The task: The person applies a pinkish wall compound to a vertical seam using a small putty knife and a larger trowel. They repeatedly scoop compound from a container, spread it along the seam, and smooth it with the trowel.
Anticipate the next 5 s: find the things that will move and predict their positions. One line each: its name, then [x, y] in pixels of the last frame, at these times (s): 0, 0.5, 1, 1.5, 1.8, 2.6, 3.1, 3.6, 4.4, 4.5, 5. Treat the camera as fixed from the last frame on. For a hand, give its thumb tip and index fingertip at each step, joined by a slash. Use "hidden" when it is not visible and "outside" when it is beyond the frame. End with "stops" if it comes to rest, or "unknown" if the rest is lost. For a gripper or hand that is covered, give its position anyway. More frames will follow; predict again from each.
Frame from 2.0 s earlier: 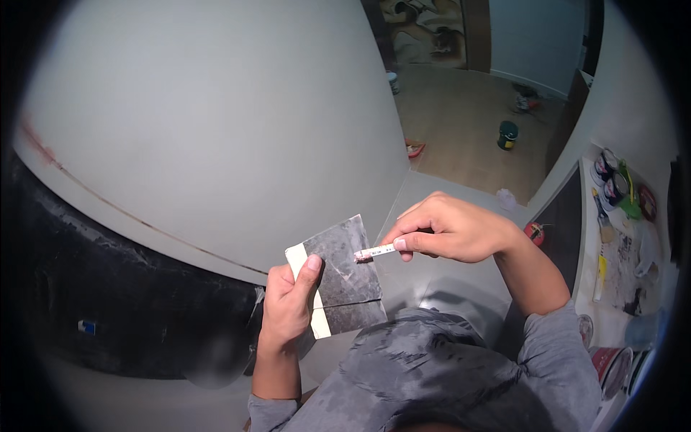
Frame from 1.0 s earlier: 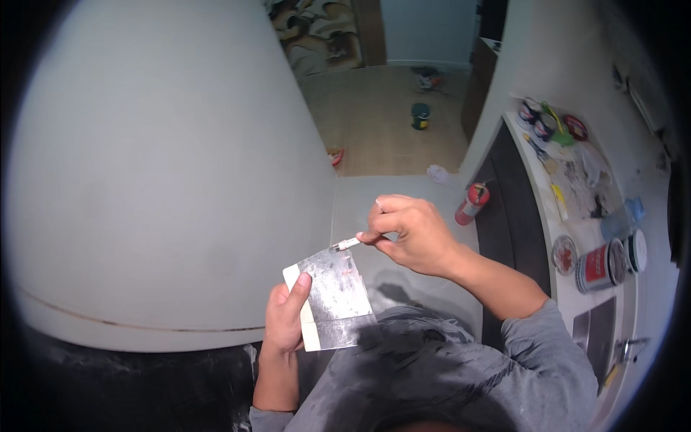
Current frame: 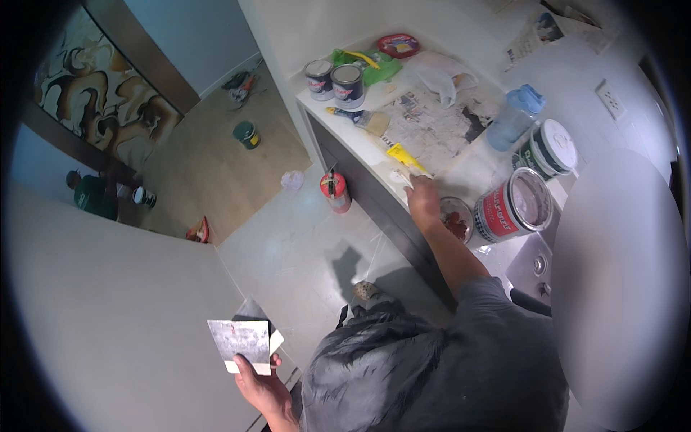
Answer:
light gray metal scraper with cream handle: [240, 343] [291, 328] [246, 431] outside outside outside outside outside outside [207, 418] [201, 421]
dark metal scraper with cream handle: [262, 321] [272, 285] [220, 353] outside outside outside outside outside [157, 389] [166, 392] [159, 334]
left hand: [232, 356]/[246, 342] [274, 319]/[291, 319] outside outside outside outside outside outside outside [193, 418]/[201, 416] [194, 429]/[197, 421]
right hand: [407, 186]/[412, 177] [277, 261]/[266, 263] [232, 356]/[211, 346] outside outside outside outside outside [143, 385]/[149, 388] [151, 385]/[160, 393] [152, 330]/[148, 327]

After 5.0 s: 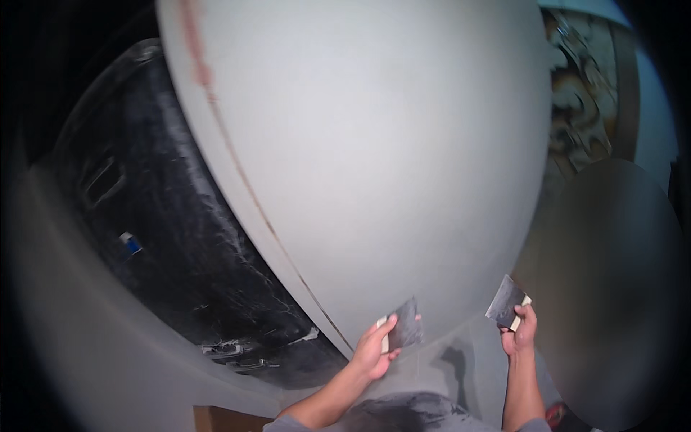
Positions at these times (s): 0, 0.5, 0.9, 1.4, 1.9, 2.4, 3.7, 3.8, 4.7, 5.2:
light gray metal scraper with cream handle: [403, 326] [310, 356] hidden hidden hidden hidden [288, 339] [291, 334] [414, 333] [400, 329]
dark metal scraper with cream handle: [509, 303] [271, 14] outside outside outside outside [334, 220] [386, 261] [447, 340] [432, 337]
left hand: [393, 315]/[399, 319] [297, 363]/[301, 354] [255, 372]/[259, 368] [251, 360]/[256, 355] [261, 359]/[266, 354] [274, 361]/[261, 353] [284, 344]/[289, 337] [291, 340]/[297, 329] [405, 330]/[413, 329] [392, 326]/[398, 320]
right hand: [516, 299]/[511, 288] [286, 2]/outside outside outside outside outside [348, 210]/[350, 189] [392, 259]/[402, 252] [454, 350]/[440, 334] [434, 361]/[414, 344]

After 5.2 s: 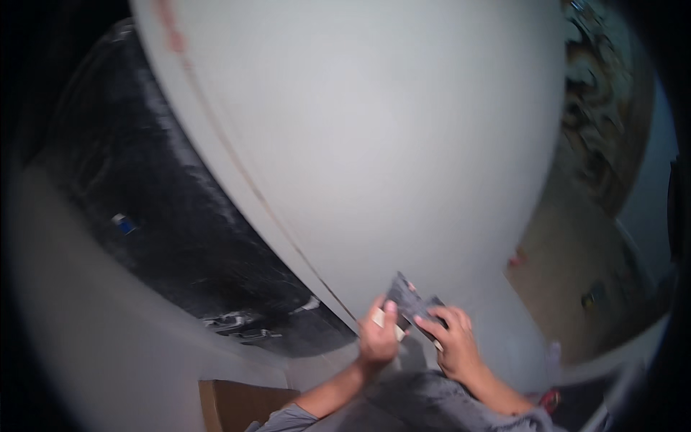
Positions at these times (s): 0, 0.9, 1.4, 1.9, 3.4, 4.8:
light gray metal scraper with cream handle: [399, 303] [437, 310] [436, 296] [428, 316] [381, 327] [447, 421]
dark metal scraper with cream handle: [434, 314] [447, 323] [456, 309] [476, 310] [411, 346] outside
left hand: [391, 301]/[398, 294] [430, 301]/[433, 309] [432, 284]/[431, 289] [426, 309]/[420, 305] [375, 325]/[383, 315] [445, 419]/[455, 409]
right hand: [435, 339]/[415, 321] [456, 308]/[442, 316] [464, 313]/[461, 304] [480, 308]/[477, 300] [413, 352]/[416, 349] outside

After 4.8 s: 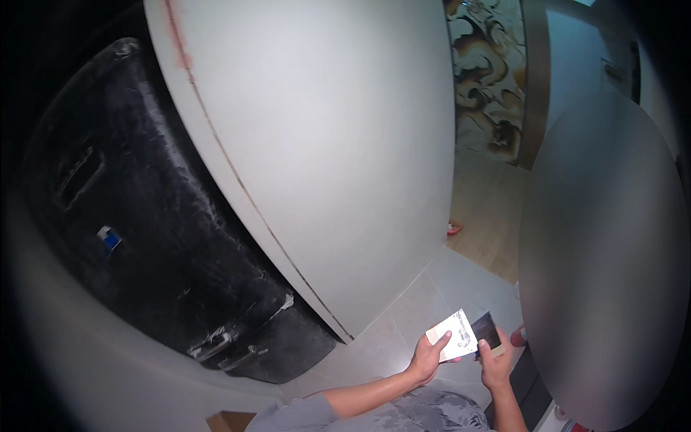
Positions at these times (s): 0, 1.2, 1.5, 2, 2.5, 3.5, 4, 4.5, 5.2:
light gray metal scraper with cream handle: [452, 336] [488, 344] [500, 323] [514, 283] [547, 306] [572, 281] [593, 308] [596, 313] [590, 322]
dark metal scraper with cream handle: [487, 334] [532, 334] [534, 324] [542, 320] [561, 340] [597, 337] [600, 334] outside outside
left hand: [449, 331]/[453, 325] [483, 342]/[487, 333] [502, 321]/[499, 312] [515, 277]/[512, 275] [545, 296]/[539, 304] [575, 270]/[568, 278] [598, 297]/[593, 301] [603, 303]/[599, 309] [599, 312]/[595, 316]
right hand: [480, 341]/[481, 331] [530, 340]/[526, 335] [529, 330]/[536, 315] [530, 324]/[535, 315] [547, 345]/[561, 327] [596, 342]/[597, 336] [589, 345]/[600, 334] outside outside

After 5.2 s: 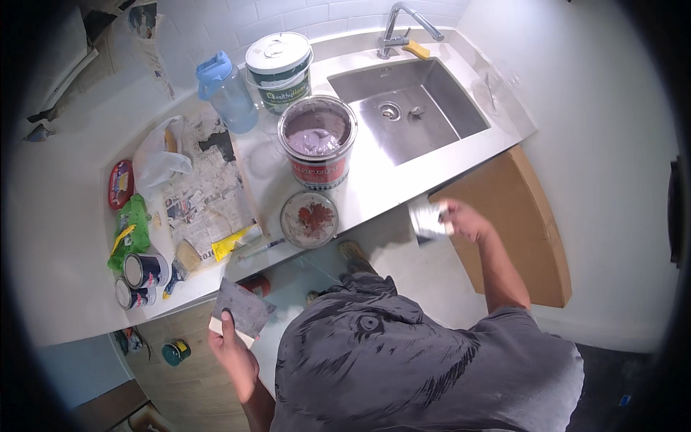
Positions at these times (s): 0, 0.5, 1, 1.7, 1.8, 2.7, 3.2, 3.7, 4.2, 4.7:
light gray metal scraper with cream handle: [242, 311] [258, 290] [257, 286] [283, 191] [284, 180] [286, 200] [262, 272] [268, 286] [277, 289] [282, 185]
dark metal scraper with cream handle: [430, 218] [323, 125] [312, 141] [322, 93] [319, 99] [357, 171] [371, 107] [310, 135] [312, 141] [317, 79]
left hand: [223, 313]/[225, 305] [247, 291]/[239, 281] [247, 285]/[241, 277] [270, 190]/[270, 179] [269, 182]/[273, 173] [264, 207]/[280, 190] [250, 276]/[258, 263] [255, 292]/[257, 284] [264, 292]/[271, 287] [268, 193]/[267, 181]
right hand: [439, 219]/[433, 208] [333, 120]/[311, 122] [333, 130]/[318, 134] [358, 92]/[328, 83] [361, 95]/[329, 87] [385, 155]/[358, 167] [386, 116]/[382, 94] [327, 123]/[312, 118] [328, 126]/[312, 123] [347, 62]/[326, 62]

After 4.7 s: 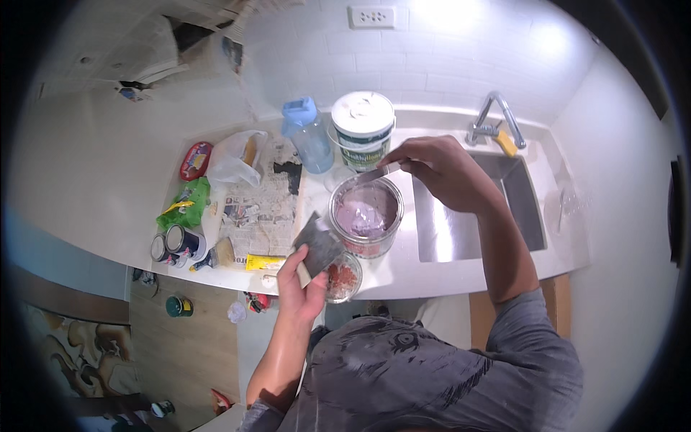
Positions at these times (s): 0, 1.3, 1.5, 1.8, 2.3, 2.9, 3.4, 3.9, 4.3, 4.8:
light gray metal scraper with cream handle: [317, 247] [305, 270] [259, 270] [242, 303] [273, 322] [278, 321] [322, 319] [302, 307] [326, 334] [439, 403]
dark metal scraper with cream handle: [370, 176] [342, 304] [378, 319] [358, 303] [350, 276] [350, 281] [349, 286] [335, 315] [353, 346] outside
left hand: [302, 249]/[307, 238] [292, 277]/[296, 254] [248, 279]/[250, 263] [231, 301]/[240, 290] [261, 314]/[269, 309] [269, 314]/[278, 309] [315, 312]/[327, 310] [286, 300]/[296, 296] [311, 325]/[324, 321] [424, 405]/[446, 371]
right hand: [405, 167]/[384, 162] [342, 313]/[334, 293] [379, 335]/[381, 319] [367, 312]/[361, 299] [361, 287]/[351, 276] [356, 290]/[350, 281] [360, 301]/[350, 292] [342, 328]/[339, 312] [362, 375]/[344, 362] outside/[495, 430]

